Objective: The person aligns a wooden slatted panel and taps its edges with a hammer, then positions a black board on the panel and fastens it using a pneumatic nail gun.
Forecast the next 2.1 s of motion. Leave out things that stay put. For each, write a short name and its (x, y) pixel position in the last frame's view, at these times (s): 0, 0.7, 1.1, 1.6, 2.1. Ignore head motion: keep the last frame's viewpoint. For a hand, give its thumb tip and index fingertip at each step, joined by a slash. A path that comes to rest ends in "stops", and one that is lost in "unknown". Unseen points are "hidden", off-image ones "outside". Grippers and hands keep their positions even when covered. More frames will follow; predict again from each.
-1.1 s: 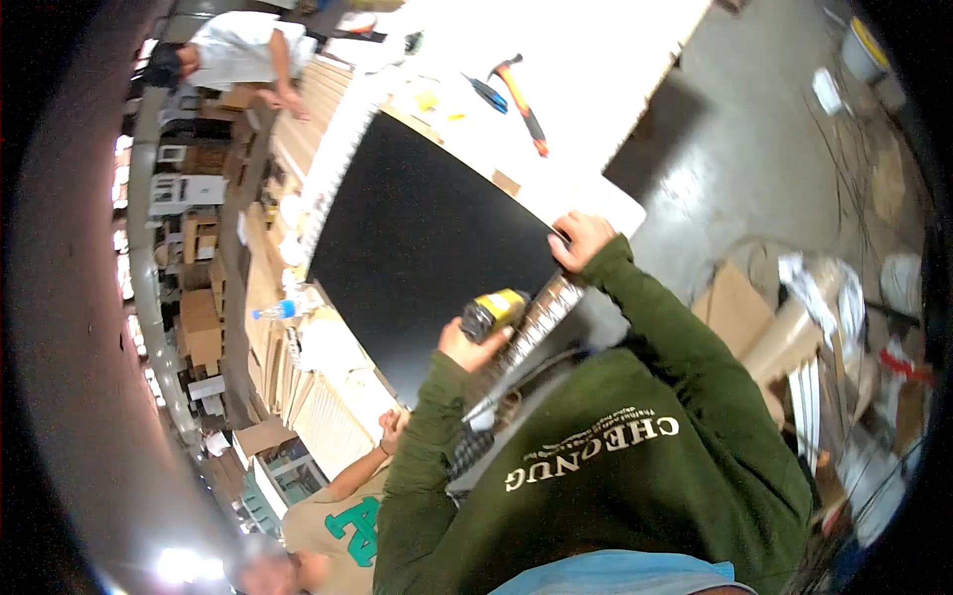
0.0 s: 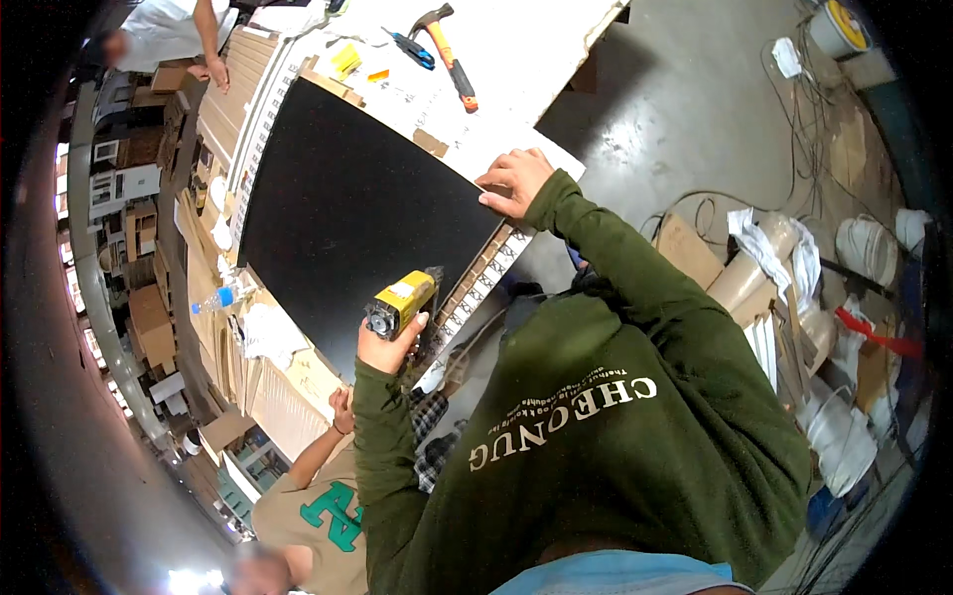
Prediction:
yellow and black pneumatic nail gun: (404, 302) (423, 274) (423, 269) (422, 265) (433, 246)
left hand: (424, 318)/(413, 306) (445, 292)/(433, 278) (446, 286)/(433, 271) (447, 283)/(432, 262) (458, 267)/(444, 250)

